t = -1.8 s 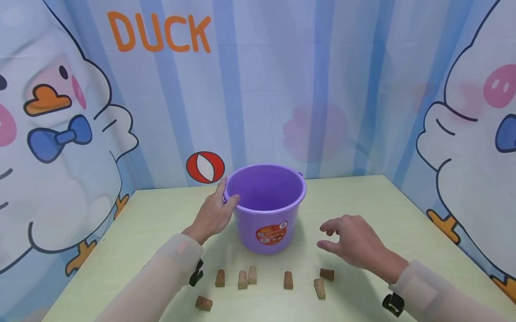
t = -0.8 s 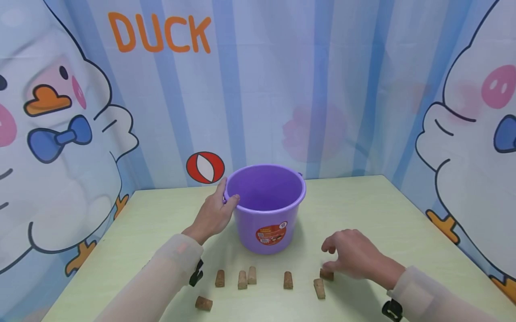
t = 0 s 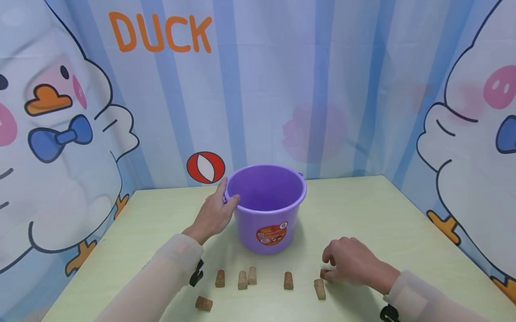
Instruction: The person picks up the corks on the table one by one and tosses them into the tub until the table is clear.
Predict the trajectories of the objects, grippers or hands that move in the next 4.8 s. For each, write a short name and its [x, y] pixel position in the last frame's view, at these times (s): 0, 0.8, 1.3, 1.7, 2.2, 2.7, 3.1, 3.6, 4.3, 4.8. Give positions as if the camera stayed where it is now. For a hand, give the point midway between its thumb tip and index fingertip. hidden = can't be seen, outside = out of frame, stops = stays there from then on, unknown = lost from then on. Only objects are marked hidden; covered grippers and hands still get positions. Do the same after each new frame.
brown cork: [325, 274] [326, 273] [325, 271] [324, 264] [322, 253] [321, 242] [321, 235] [319, 225] [317, 215] [313, 207]
right hand: [319, 264] [322, 270] [322, 268] [321, 262] [318, 251] [315, 242] [314, 235] [312, 226] [311, 215] [308, 208]

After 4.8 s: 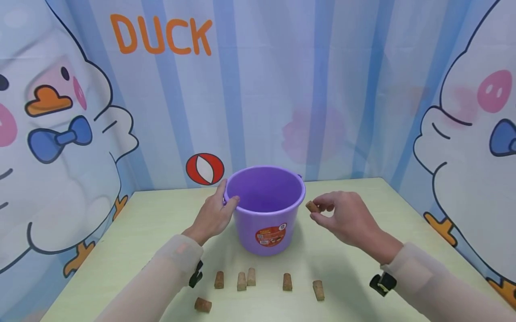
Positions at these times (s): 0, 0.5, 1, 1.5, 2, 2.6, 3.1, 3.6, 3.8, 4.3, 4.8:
brown cork: [312, 207] [308, 202] [302, 195] [297, 192] [291, 191] [285, 192] [282, 194] hidden hidden hidden hidden
right hand: [307, 209] [302, 204] [296, 199] [291, 196] [287, 194] [281, 194] [279, 193] [281, 192] [282, 192] [285, 195] [292, 199]

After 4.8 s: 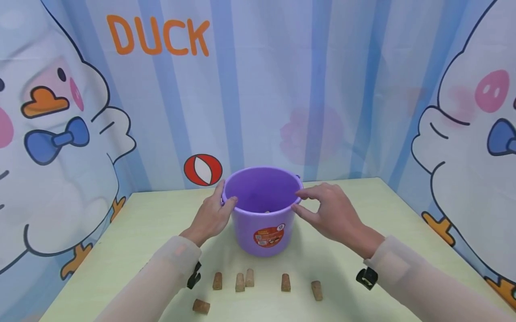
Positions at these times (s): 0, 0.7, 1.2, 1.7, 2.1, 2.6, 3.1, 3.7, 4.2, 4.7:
right hand: [290, 199] [299, 209] [299, 221] [300, 234] [301, 244] [304, 253] [305, 263] [307, 272] [310, 281] [311, 283]

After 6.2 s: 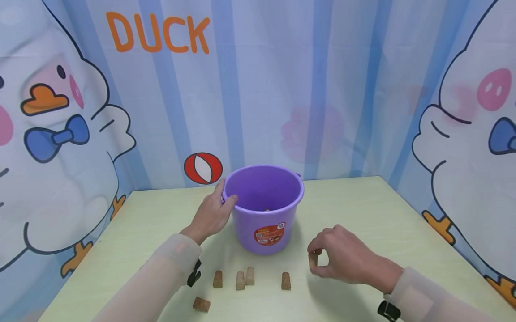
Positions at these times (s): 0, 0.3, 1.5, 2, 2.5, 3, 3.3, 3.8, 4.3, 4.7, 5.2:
light tan cork: [313, 261] [312, 255] [308, 234] [306, 223] [302, 214] [299, 208] [297, 205] [292, 200] [288, 196] [283, 193] [282, 192]
right hand: [310, 257] [308, 253] [302, 234] [299, 225] [296, 215] [293, 205] [291, 202] [287, 202] [283, 199] [277, 196] [277, 195]

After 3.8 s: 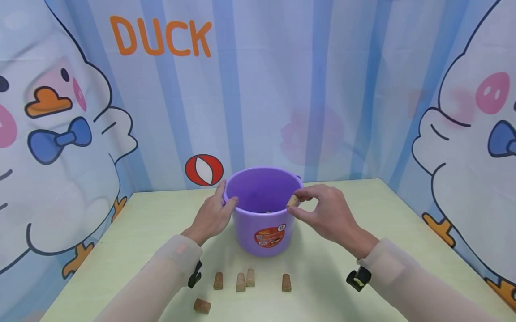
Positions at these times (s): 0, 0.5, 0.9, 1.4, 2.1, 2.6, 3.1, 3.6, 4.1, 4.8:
light tan cork: [293, 202] [288, 197] [284, 195] [282, 194] hidden hidden hidden hidden hidden hidden
right hand: [287, 203] [283, 200] [278, 197] [278, 196] [282, 194] [287, 197] [290, 203] [292, 212] [293, 224] [289, 237]

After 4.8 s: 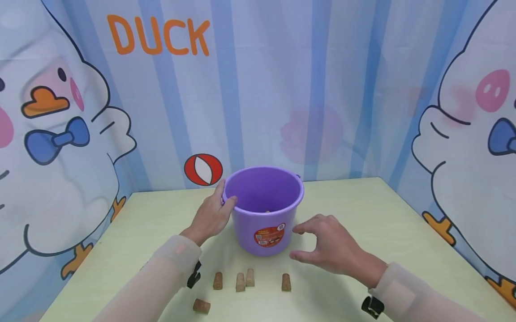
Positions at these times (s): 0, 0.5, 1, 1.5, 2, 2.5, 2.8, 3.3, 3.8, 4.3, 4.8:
brown cork: [286, 282] [286, 282] [286, 282] [286, 282] [286, 282] [286, 282] [286, 282] [286, 282] [286, 281] [286, 277] [287, 270]
right hand: [288, 237] [286, 245] [284, 253] [283, 259] [281, 263] [282, 268] [284, 272] [284, 277] [284, 278] [286, 271] [286, 267]

